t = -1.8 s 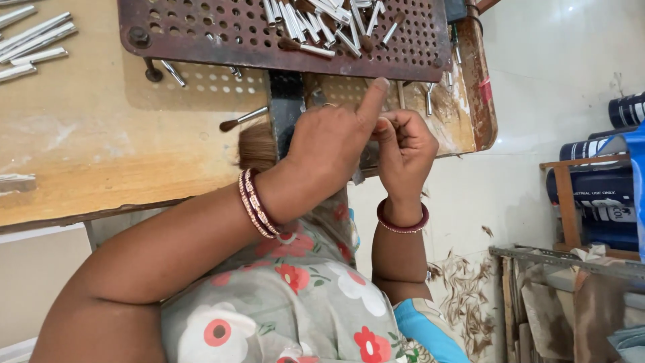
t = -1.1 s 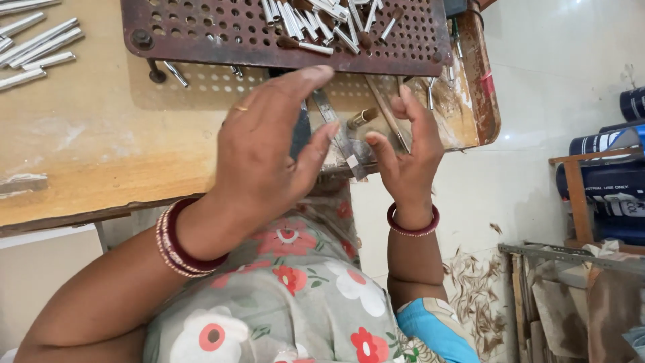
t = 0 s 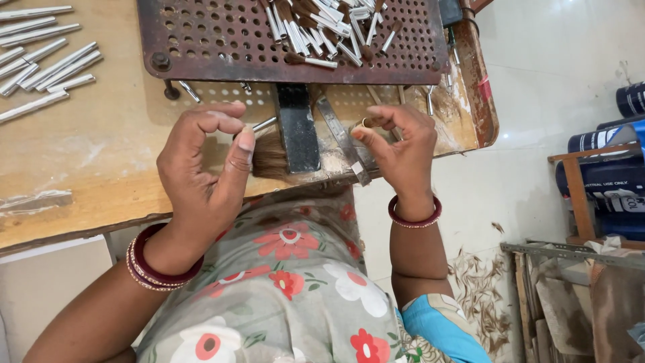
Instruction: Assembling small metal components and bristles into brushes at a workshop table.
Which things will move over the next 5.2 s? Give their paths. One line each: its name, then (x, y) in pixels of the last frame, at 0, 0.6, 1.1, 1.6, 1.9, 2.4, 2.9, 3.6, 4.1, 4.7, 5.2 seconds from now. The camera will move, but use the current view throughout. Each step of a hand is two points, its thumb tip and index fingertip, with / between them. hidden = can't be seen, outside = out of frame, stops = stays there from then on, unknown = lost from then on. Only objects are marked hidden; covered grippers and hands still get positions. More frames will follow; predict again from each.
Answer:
tuft of brown bristles: hidden (386, 142) (361, 178) (359, 185) (378, 174) (370, 172) (349, 188) (345, 195) (343, 202) (347, 199) hidden
silver brush ferrule: (190, 92) (190, 92) (190, 92) (190, 92) (225, 122) (281, 169) (330, 211) (327, 195) (315, 198) (321, 201) (314, 191)
left hand: (246, 132)/(234, 132) (316, 155)/(307, 132) (351, 174)/(345, 185) (309, 165)/(296, 166) (189, 110)/(186, 110) (216, 133)/(214, 126) (322, 210)/(326, 202) (310, 198)/(310, 184) (303, 202)/(305, 188) (313, 207)/(312, 195) (310, 197)/(313, 185)
right hand: (352, 128)/(372, 116) (402, 142)/(394, 138) (378, 195)/(374, 169) (365, 190)/(372, 176) (397, 178)/(401, 162) (378, 178)/(383, 165) (360, 194)/(357, 181) (357, 199)/(353, 185) (322, 226)/(334, 181) (343, 264)/(363, 177) (351, 187)/(355, 170)

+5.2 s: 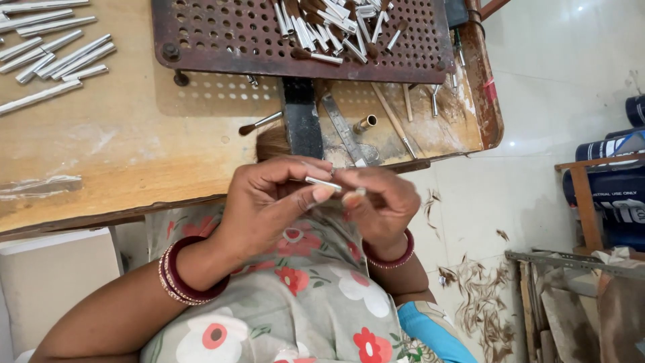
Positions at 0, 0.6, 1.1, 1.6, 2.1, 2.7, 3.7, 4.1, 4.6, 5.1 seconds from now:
silver brush ferrule: (324, 184) (279, 146) (277, 155) (317, 185) (335, 207) (327, 213) (374, 188) (367, 188) (419, 120) (406, 123)
thin wooden stick: (394, 120) (385, 200) (339, 189) (401, 128) (391, 125) stops
left hand: (320, 190)/(323, 179) (279, 150)/(281, 146) (287, 159)/(284, 158) (316, 188)/(323, 183) (321, 194)/(323, 190) (311, 187)/(314, 195) (340, 230)/(336, 208) (341, 229)/(333, 212) (249, 137)/(240, 133) (232, 93)/(227, 77)
right hand: (359, 182)/(363, 167) (395, 194)/(401, 188) (356, 202)/(362, 197) (391, 160)/(398, 140) (335, 218)/(344, 198) (332, 224)/(343, 211) (381, 198)/(382, 191) (378, 200)/(379, 193) (414, 144)/(419, 138) (406, 139)/(404, 133)

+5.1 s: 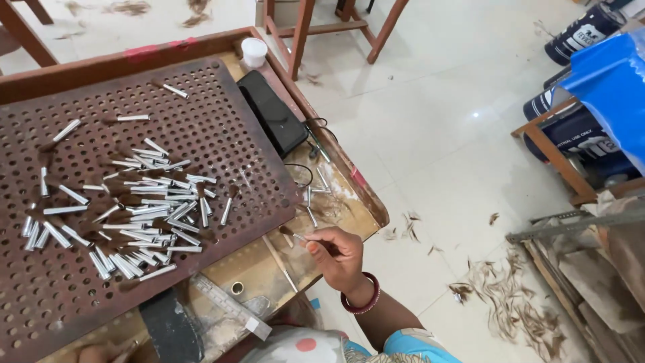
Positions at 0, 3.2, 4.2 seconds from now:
silver brush ferrule: (299, 239) (317, 213) outside
right hand: (313, 246)/(310, 238) (325, 220)/(324, 211) outside

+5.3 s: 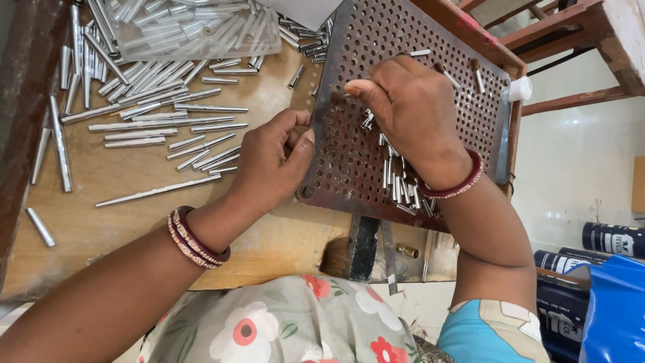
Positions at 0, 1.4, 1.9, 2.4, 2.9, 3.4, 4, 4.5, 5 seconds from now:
brush head with silver ferrule: hidden (373, 142) (344, 108) hidden hidden hidden hidden hidden hidden
brush head with silver ferrule: hidden hidden hidden hidden (359, 143) (354, 168) (354, 168) (354, 168) (356, 131)
brush head with silver ferrule: hidden hidden hidden hidden hidden (389, 111) (347, 122) hidden hidden
right hand: (347, 86)/(371, 83) (383, 149)/(390, 141) (356, 105)/(364, 101) (317, 101)/(351, 89) (373, 159)/(384, 149) (380, 113)/(385, 106) (360, 116)/(365, 110) (342, 137)/(358, 123) (366, 132)/(372, 127)

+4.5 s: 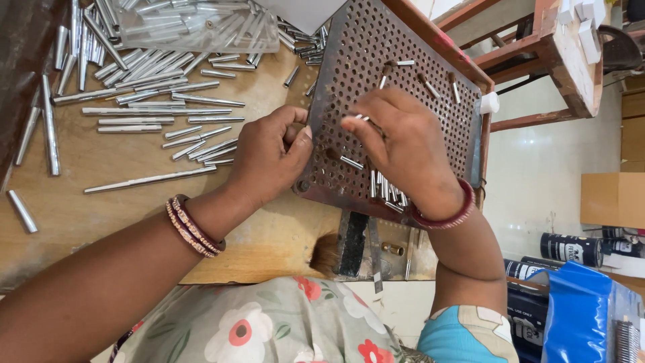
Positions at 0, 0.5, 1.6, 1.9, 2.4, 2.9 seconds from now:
brush head with silver ferrule: (349, 161) (353, 126) (349, 127) (348, 127) (348, 127) hidden
right hand: (342, 129)/(356, 117) (363, 126)/(368, 122) (370, 116)/(357, 102) (368, 130)/(361, 110) (359, 132)/(364, 125) (336, 132)/(353, 120)

